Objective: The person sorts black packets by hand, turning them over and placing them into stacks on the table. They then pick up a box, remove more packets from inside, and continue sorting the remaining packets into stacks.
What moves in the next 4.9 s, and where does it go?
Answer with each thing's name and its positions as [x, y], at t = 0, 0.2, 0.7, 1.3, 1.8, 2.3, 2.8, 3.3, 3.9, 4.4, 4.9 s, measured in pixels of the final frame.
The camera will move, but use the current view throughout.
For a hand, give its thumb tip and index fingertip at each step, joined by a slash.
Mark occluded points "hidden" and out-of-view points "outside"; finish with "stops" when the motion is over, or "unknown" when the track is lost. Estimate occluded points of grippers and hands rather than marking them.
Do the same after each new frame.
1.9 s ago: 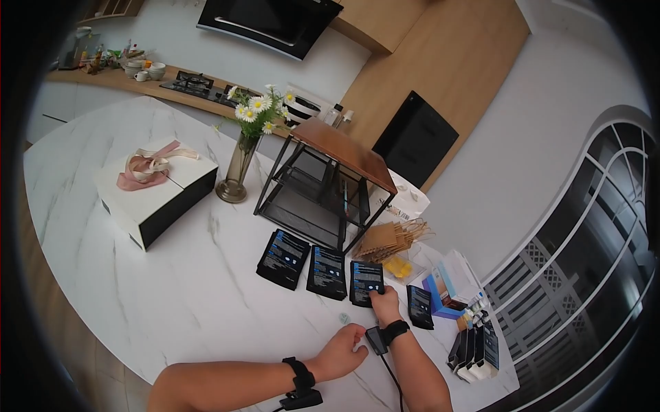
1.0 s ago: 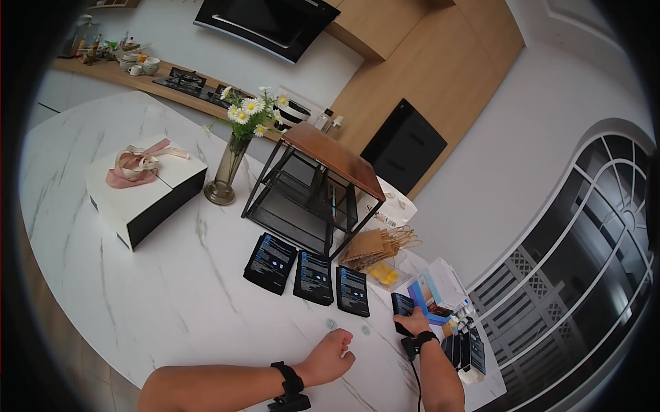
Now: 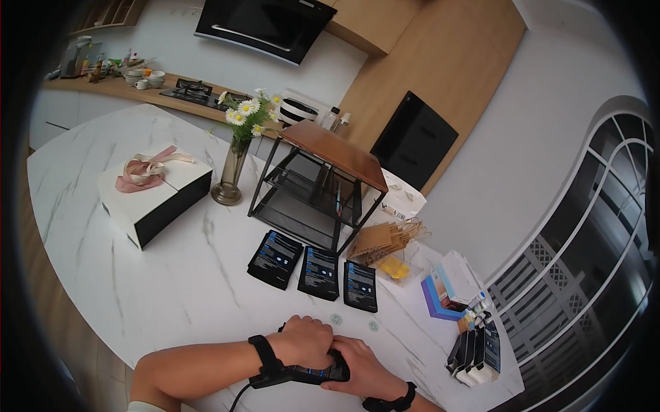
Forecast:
stack of black packets: [319, 369] [320, 366] [379, 319] [377, 338] [383, 327] [382, 327] [377, 328] [375, 330] [372, 342] [376, 339] [376, 338]
left hand: [326, 359]/[318, 341] [324, 361]/[316, 343] [357, 333]/[351, 316] [348, 356]/[351, 337] [346, 349]/[350, 335] [337, 339]/[343, 328] [336, 338]/[336, 322] [351, 330]/[340, 327] [346, 340]/[348, 343] [342, 332]/[340, 308] [338, 318]/[337, 307]
right hand: [323, 387]/[329, 344] [325, 386]/[335, 342] [357, 354]/[379, 320] [356, 355]/[359, 333] [360, 350]/[358, 342] [376, 345]/[389, 320] [372, 347]/[391, 318] [363, 351]/[378, 324] [353, 361]/[363, 336] [338, 371]/[373, 324] [343, 362]/[370, 327]

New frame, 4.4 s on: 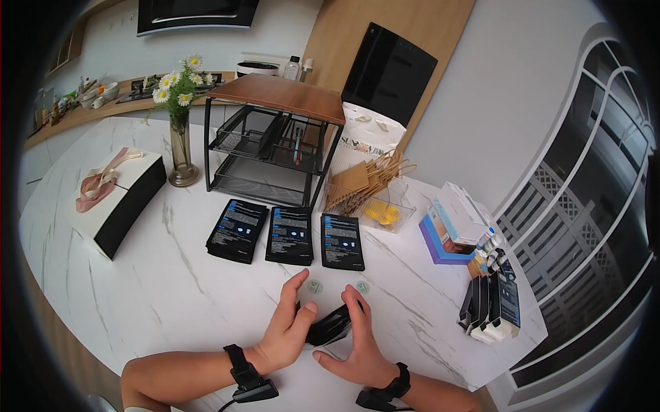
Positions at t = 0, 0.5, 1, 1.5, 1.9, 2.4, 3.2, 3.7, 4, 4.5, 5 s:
stack of black packets: [330, 325] [329, 325] [334, 302] [336, 303] [335, 303] [335, 318] [350, 308] [346, 314] [351, 296] [338, 309] [339, 310]
left hand: [311, 307]/[308, 277] [301, 292]/[304, 276] [317, 313]/[304, 262] [308, 312]/[316, 273] [318, 319]/[311, 267] [317, 326]/[323, 296] [329, 325]/[318, 281] [329, 328]/[327, 301] [326, 318]/[327, 300] [321, 318]/[318, 299] [325, 309]/[319, 302]
right hand: [318, 352]/[349, 292] [324, 341]/[347, 296] [346, 325]/[377, 281] [346, 327]/[371, 283] [346, 330]/[365, 288] [347, 328]/[358, 295] [351, 324]/[361, 304] [336, 329]/[340, 307] [354, 312]/[372, 285] [359, 318]/[366, 292] [355, 319]/[362, 299]

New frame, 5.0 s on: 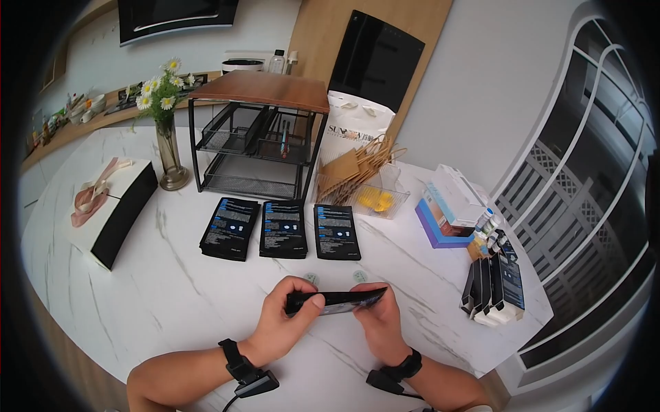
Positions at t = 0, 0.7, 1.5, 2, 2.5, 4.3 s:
stack of black packets: [336, 302] [332, 313] [332, 316] stops
left hand: [321, 302]/[315, 295] [309, 290]/[305, 297] stops
right hand: [353, 310]/[360, 290] [362, 301]/[358, 289] [368, 299]/[357, 291] [364, 299]/[355, 293] [362, 299]/[353, 293] [361, 297]/[350, 301]

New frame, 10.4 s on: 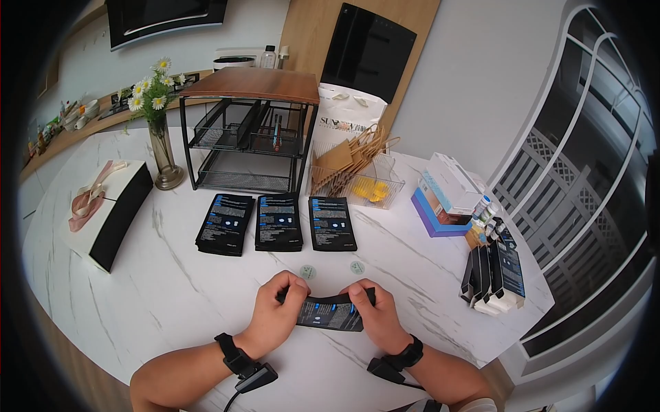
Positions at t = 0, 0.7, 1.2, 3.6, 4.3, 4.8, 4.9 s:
right hand: [352, 287]/[344, 298] [352, 287]/[344, 296] [352, 286]/[344, 297] [352, 287]/[343, 297] [350, 287]/[343, 294] [347, 304]/[339, 286] [337, 315]/[333, 285]

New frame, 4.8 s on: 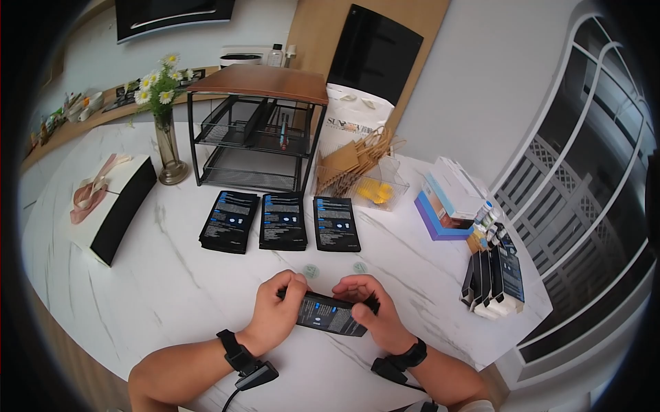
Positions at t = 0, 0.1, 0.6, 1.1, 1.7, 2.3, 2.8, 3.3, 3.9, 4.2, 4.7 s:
stack of black packets: [332, 314] [330, 315] [332, 303] [335, 300] [332, 299] [327, 297] [323, 295] [267, 282] [266, 290] [271, 292] [277, 318]
left hand: [299, 279]/[309, 296] [297, 277]/[305, 294] [303, 273]/[302, 292] [308, 282]/[303, 295] [304, 280]/[306, 291] [292, 265]/[301, 283] [302, 266]/[300, 284] [238, 259]/[247, 273] [232, 259]/[245, 279] [238, 272]/[249, 283] [261, 329]/[285, 295]
right hand: [352, 305]/[343, 287] [341, 315]/[337, 286] [342, 310]/[344, 288] [347, 309]/[349, 296] [352, 304]/[355, 284] [342, 300]/[346, 284] [342, 299]/[345, 287] [291, 290]/[292, 275] [287, 298]/[288, 282] [294, 292]/[293, 282] [301, 310]/[286, 306]

